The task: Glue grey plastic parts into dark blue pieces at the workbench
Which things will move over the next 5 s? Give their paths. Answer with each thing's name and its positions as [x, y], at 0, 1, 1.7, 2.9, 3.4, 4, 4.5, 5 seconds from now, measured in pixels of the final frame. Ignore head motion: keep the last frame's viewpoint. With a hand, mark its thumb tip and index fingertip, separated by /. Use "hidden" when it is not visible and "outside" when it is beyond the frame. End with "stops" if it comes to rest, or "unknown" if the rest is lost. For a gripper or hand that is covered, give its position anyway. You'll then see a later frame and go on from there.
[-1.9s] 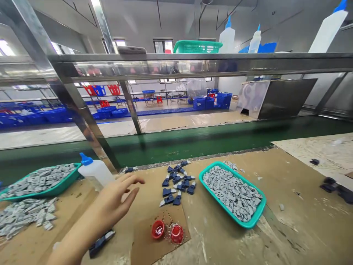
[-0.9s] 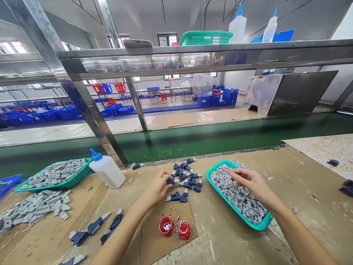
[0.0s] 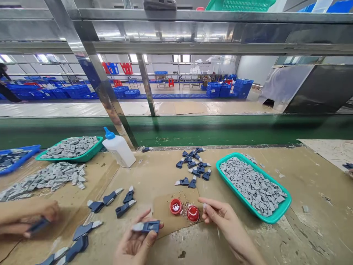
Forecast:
dark blue plastic piece: [148, 227] [156, 224] [180, 225] [144, 200] hidden hidden hidden hidden
dark blue plastic piece: [183, 182] [183, 182] [183, 182] [183, 182] [183, 182] [183, 182] [181, 179] [156, 174]
small grey plastic part: [205, 208] [195, 211] [189, 221] hidden hidden hidden hidden hidden
small grey plastic part: hidden hidden hidden hidden hidden [238, 192] [200, 210] [196, 213]
left hand: [159, 228]/[148, 214] [165, 226]/[152, 220] [185, 228]/[181, 219] [155, 208]/[145, 190] [33, 230]/[28, 211] [177, 181]/[183, 174] [179, 179]/[182, 179] [150, 173]/[156, 172]
right hand: [206, 205]/[199, 201] [195, 208]/[198, 214] [191, 217]/[195, 223] [234, 179]/[229, 179] unknown

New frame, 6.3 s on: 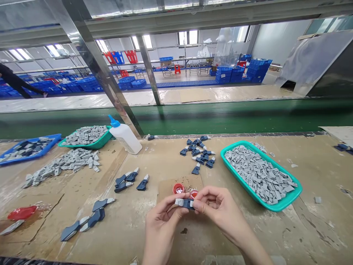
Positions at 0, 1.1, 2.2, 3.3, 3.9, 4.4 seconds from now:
dark blue plastic piece: [196, 169] [196, 169] [190, 154] [148, 201] [170, 204] [186, 207]
small grey plastic part: hidden hidden hidden [198, 194] [197, 195] [193, 208]
left hand: [188, 206]/[185, 195] [152, 163]/[152, 157] [193, 154]/[192, 155] [148, 204]/[147, 190] [172, 206]/[167, 197] [191, 210]/[185, 200]
right hand: [191, 203]/[195, 204] [241, 160]/[242, 164] [246, 160]/[245, 166] [196, 194]/[200, 197] [197, 196]/[201, 200] [192, 212]/[199, 209]

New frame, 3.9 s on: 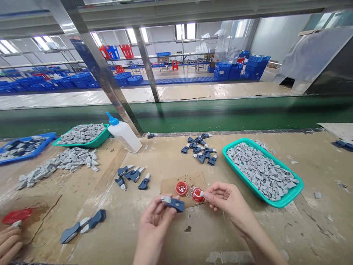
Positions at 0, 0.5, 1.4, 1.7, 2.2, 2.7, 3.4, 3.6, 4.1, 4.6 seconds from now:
dark blue plastic piece: [174, 203] [192, 206] [148, 181] [122, 181] hidden hidden hidden hidden hidden hidden
dark blue plastic piece: hidden hidden hidden hidden [203, 156] [201, 157] [168, 167] [161, 181] [163, 193] [192, 201]
small grey plastic part: [202, 194] [199, 207] hidden hidden hidden hidden hidden hidden hidden hidden
small grey plastic part: hidden hidden hidden hidden hidden [247, 167] [209, 189] [202, 191] [201, 192] [200, 200]
left hand: [177, 205]/[171, 196] [197, 209]/[190, 199] [154, 185]/[147, 173] [128, 184]/[126, 174] [164, 155]/[163, 151] [211, 156]/[199, 152] [168, 172]/[169, 161] [160, 183]/[158, 172] [167, 196]/[162, 187] [198, 206]/[192, 195]
right hand: [202, 195]/[206, 199] [199, 211]/[205, 208] [253, 161]/[247, 158] [244, 163]/[242, 163] [248, 161]/[246, 159] [250, 167]/[251, 173] [210, 188]/[211, 192] [202, 189]/[204, 195] [201, 191]/[204, 195] [201, 201]/[205, 202]

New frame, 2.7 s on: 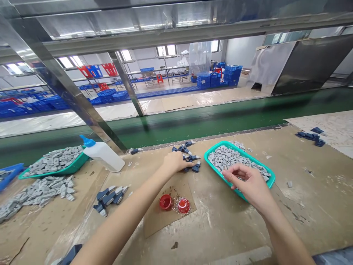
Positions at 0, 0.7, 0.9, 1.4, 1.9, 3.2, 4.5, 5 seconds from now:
dark blue plastic piece: [186, 168] [148, 185] [142, 201] [145, 214] [173, 217] [107, 194] hidden hidden
dark blue plastic piece: hidden [181, 167] [181, 167] [181, 167] [181, 167] [181, 167] [145, 191] [130, 225]
small grey plastic part: [223, 172] [192, 200] [185, 204] [183, 205] [178, 215] hidden hidden hidden
left hand: [194, 165]/[183, 163] [147, 190]/[150, 178] [139, 204]/[140, 191] [147, 217]/[143, 208] [177, 222]/[171, 210] [119, 190]/[98, 180] [140, 192]/[146, 182] [133, 228]/[133, 215]
right hand: [224, 172]/[227, 177] [191, 199]/[195, 203] [184, 202]/[188, 207] [182, 204]/[187, 208] [177, 215]/[184, 216] [227, 164]/[223, 161] [185, 202]/[188, 204] [182, 205]/[187, 209]

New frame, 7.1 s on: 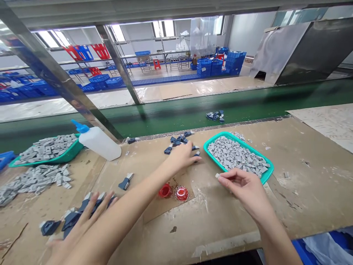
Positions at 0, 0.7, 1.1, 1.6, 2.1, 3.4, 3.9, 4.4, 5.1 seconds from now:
dark blue plastic piece: [196, 154] [143, 173] [159, 196] [174, 207] [155, 186] hidden hidden hidden hidden
small grey plastic part: [217, 176] [180, 196] [180, 198] [178, 210] hidden hidden hidden hidden hidden
small grey plastic part: hidden hidden hidden hidden hidden [221, 154] [219, 160] [217, 165] [217, 179]
bunch of dark blue pieces: [216, 116] [216, 116] [216, 116] [216, 116] [216, 116] [175, 119] [175, 127] [179, 130] hidden
left hand: [201, 159]/[194, 149] [139, 175]/[141, 163] [159, 201]/[157, 191] [176, 211]/[171, 197] [158, 193]/[151, 174] [176, 122]/[179, 117] [176, 122]/[181, 125] [186, 134]/[189, 131] [201, 148]/[196, 144]
right hand: [220, 177]/[221, 179] [180, 196]/[183, 197] [180, 201]/[185, 200] [176, 211]/[185, 205] [201, 174]/[201, 176] [226, 158]/[222, 156] unknown

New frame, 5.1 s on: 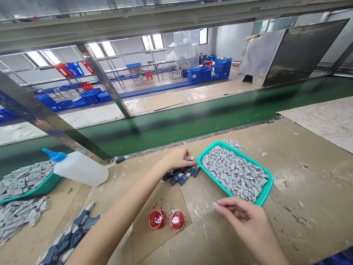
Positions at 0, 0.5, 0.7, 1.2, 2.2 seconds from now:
dark blue plastic piece: [190, 159] [173, 162] [147, 206] outside [171, 254]
small grey plastic part: [215, 205] [206, 223] [188, 230] [174, 231] [177, 253]
left hand: [196, 164]/[191, 159] [174, 164]/[178, 156] [138, 208]/[153, 195] outside/[118, 253] [174, 259]/[168, 241]
right hand: [217, 205]/[217, 207] [207, 226]/[208, 224] [188, 235]/[192, 230] [173, 233]/[179, 231] [175, 255]/[185, 248]

